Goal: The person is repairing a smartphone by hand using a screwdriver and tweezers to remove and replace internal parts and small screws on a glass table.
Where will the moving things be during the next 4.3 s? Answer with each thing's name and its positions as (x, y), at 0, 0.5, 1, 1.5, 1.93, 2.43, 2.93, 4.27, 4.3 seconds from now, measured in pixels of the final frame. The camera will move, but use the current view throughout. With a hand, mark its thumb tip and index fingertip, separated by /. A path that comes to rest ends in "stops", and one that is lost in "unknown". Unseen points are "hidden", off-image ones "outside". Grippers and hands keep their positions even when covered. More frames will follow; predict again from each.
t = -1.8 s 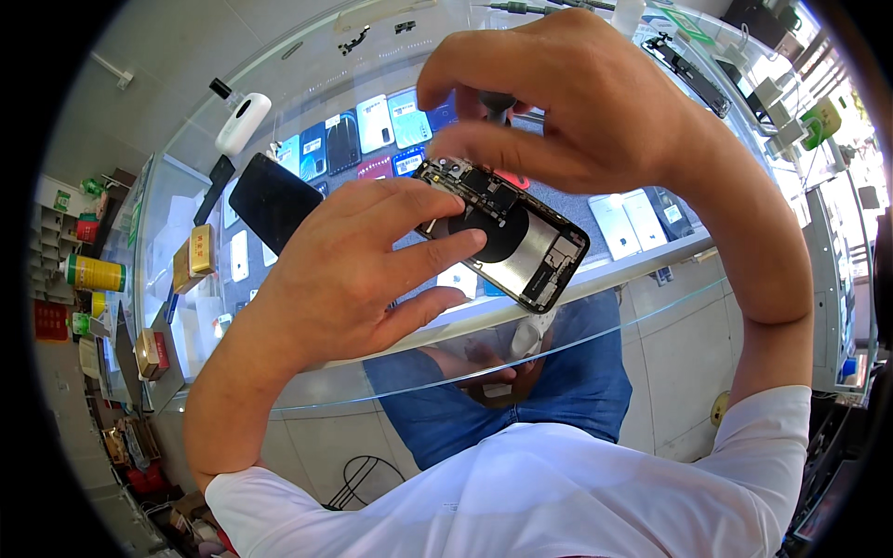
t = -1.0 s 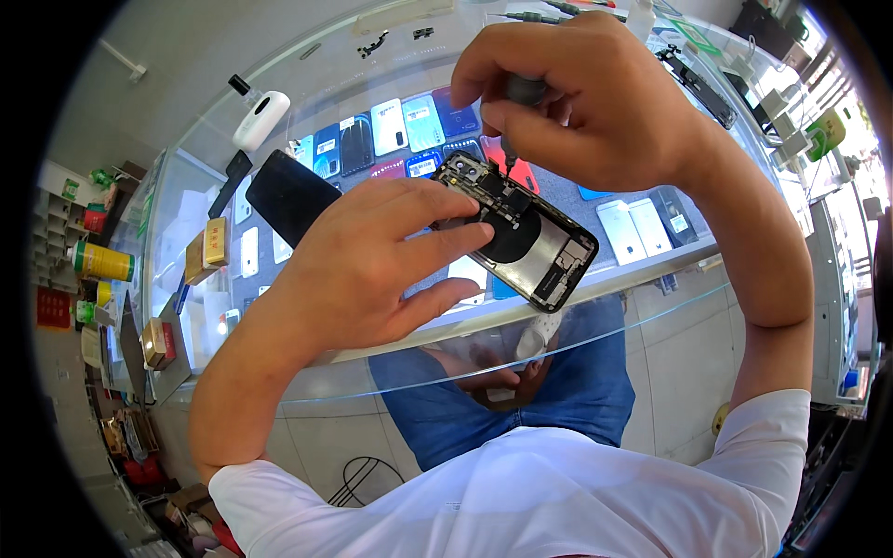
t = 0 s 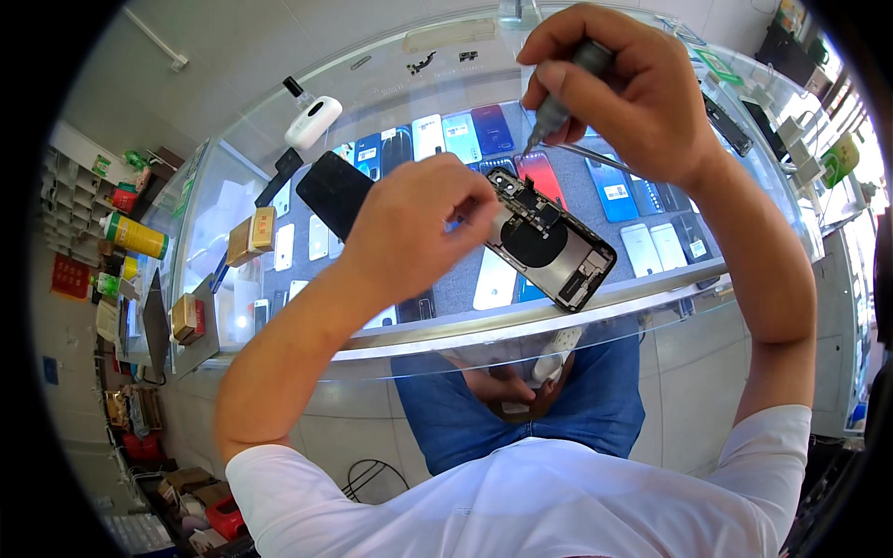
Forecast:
opened smartphone chassis: (540, 240) (540, 240) (540, 240) (540, 240) (526, 231) stops
gray precision screwdriver: (562, 100) (575, 66) (573, 63) (576, 131) (559, 141) (555, 144) (552, 151) stops
phone logic board: (527, 202) (527, 202) (527, 202) (524, 203) (505, 203) stops
left hand: (485, 204)/(476, 195) (459, 112)/(450, 109) (440, 104)/(439, 100) (474, 279)/(501, 253) (490, 276)/(505, 252) (489, 276)/(504, 252) (489, 273)/(505, 249) stops
right hand: (552, 73)/(532, 64) (558, 42)/(545, 41) (560, 43)/(547, 39) (556, 116)/(536, 101) (538, 123)/(526, 113) (536, 129)/(525, 116) (525, 155)/(506, 136) (521, 147)/(506, 132) (518, 143)/(505, 126)

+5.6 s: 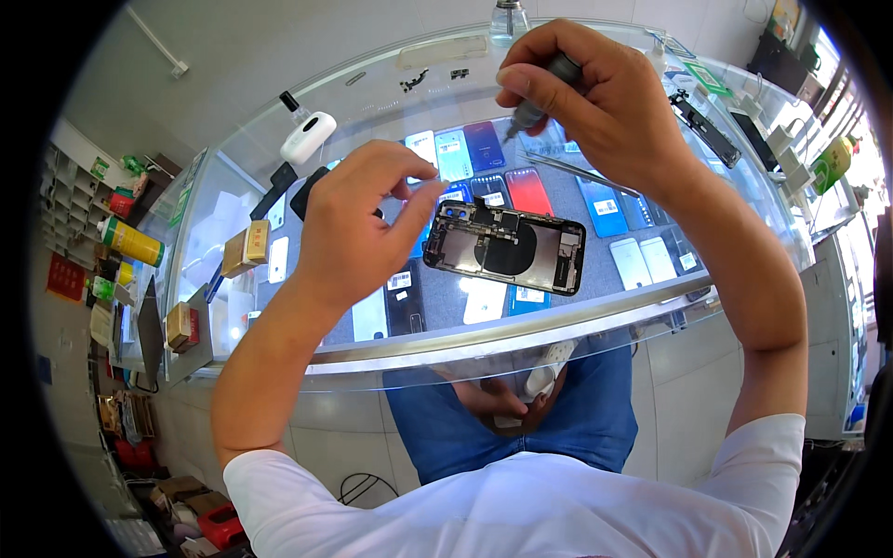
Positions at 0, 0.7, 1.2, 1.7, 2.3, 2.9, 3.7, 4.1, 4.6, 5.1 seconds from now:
opened smartphone chassis: (505, 247) (505, 247) (505, 247) (515, 235) (507, 211) stops
gray precision screwdriver: (537, 100) (595, 86) (592, 89) stops
metal tweezers: (582, 174) (582, 174) (582, 174) (600, 176) (601, 128) (600, 149) (594, 159) (595, 155) (597, 164) (600, 161)
phone logic board: (486, 222) (486, 222) (486, 222) (498, 211) (487, 192) stops
left hand: (435, 196)/(431, 177) (441, 208)/(446, 191) (449, 257)/(443, 209) (473, 269)/(463, 201) (483, 283)/(500, 230) (488, 292)/(509, 243) unknown
right hand: (513, 75)/(509, 69) (600, 88)/(598, 79) (578, 107)/(572, 88) (609, 154)/(568, 151) (562, 140)/(542, 138) (564, 172)/(557, 166) (567, 181)/(556, 172) (566, 178)/(555, 171) (570, 184)/(559, 173) (572, 182)/(560, 172)

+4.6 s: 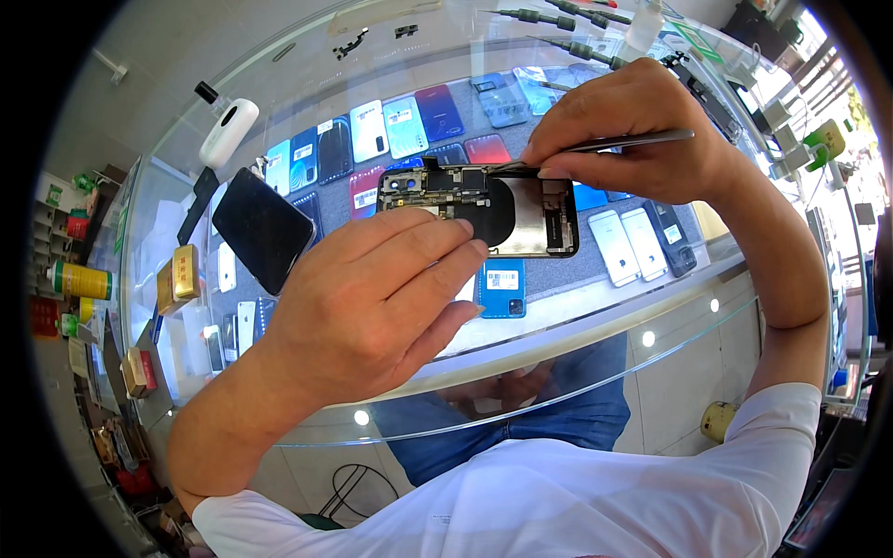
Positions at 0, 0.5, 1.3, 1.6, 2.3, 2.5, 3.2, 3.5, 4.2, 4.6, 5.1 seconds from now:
metal tweezers: (596, 145) (600, 142) (596, 146) (597, 146) (578, 116) (556, 110) (520, 126) (523, 125) (553, 87) (586, 53) (575, 142)
phone logic board: (449, 186) (449, 186) (451, 184) (451, 185) (446, 184) (445, 187) (438, 194) (437, 195) (445, 197) (462, 200) (462, 200)
left hand: (450, 313)/(475, 252) (451, 312)/(476, 252) (450, 311)/(478, 252) (449, 311)/(477, 252) (452, 311)/(480, 255) (458, 309)/(486, 257) (468, 308)/(489, 255) (467, 308)/(490, 256) (461, 306)/(488, 254) (448, 291)/(470, 246) (435, 237)/(433, 220)
right hand: (557, 170)/(543, 155) (559, 168)/(544, 154) (558, 172)/(540, 156) (559, 170)/(542, 157) (546, 128)/(528, 110) (526, 123)/(507, 106) (509, 137)/(475, 126) (498, 134)/(468, 111) (532, 65)/(488, 81) outside/(533, 39) (486, 174)/(465, 188)

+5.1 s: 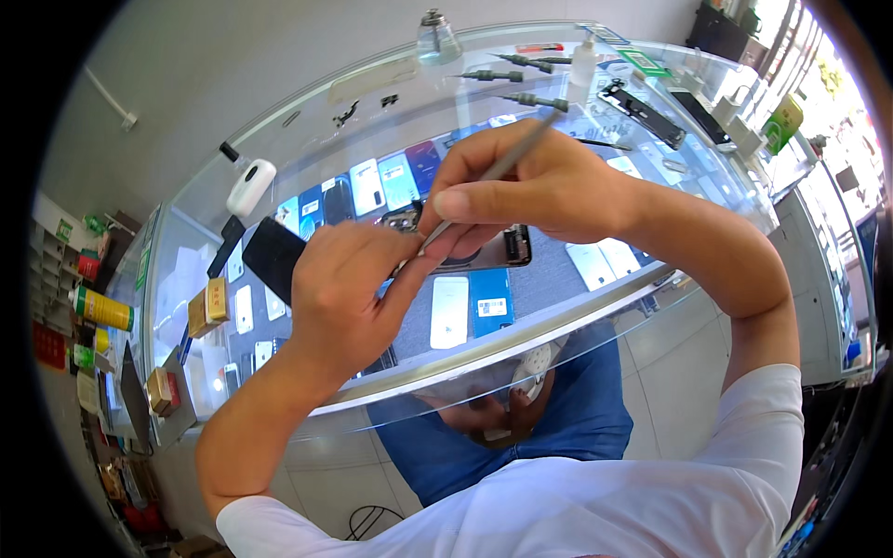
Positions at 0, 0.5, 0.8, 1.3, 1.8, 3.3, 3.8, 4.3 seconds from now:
metal tweezers: (491, 176) (535, 78) (558, 99) (555, 135) hidden (523, 130) stops
phone logic board: (410, 220) (410, 220) (410, 220) (424, 229) stops
left hand: (420, 260)/(416, 246) (376, 233)/(375, 228) (386, 234)/(387, 201) (400, 241)/(405, 215) (408, 239)/(410, 224) stops
right hand: (440, 205)/(434, 219) (524, 89)/(489, 96) (545, 122)/(519, 103) (547, 125)/(531, 121) (499, 206)/(487, 198) (482, 210)/(477, 209) (470, 221)/(470, 202) (492, 229)/(466, 209)

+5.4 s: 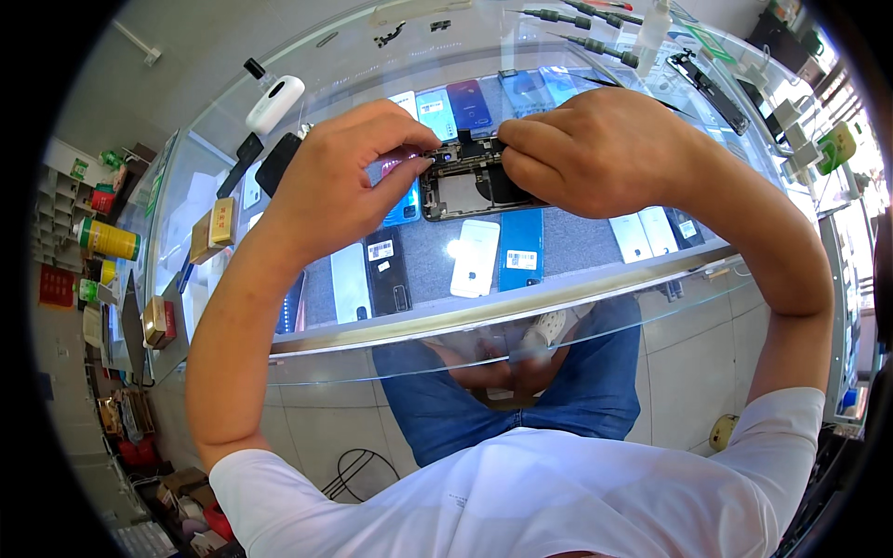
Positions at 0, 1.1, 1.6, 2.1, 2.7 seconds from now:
left hand: (407, 170)/(424, 150) (434, 165)/(433, 154) (434, 173)/(444, 159) (443, 182)/(443, 164) (443, 182)/(445, 167)
right hand: (529, 175)/(540, 156) (531, 178)/(527, 158) (537, 190)/(531, 160) (532, 177)/(521, 154) (516, 173)/(510, 149)

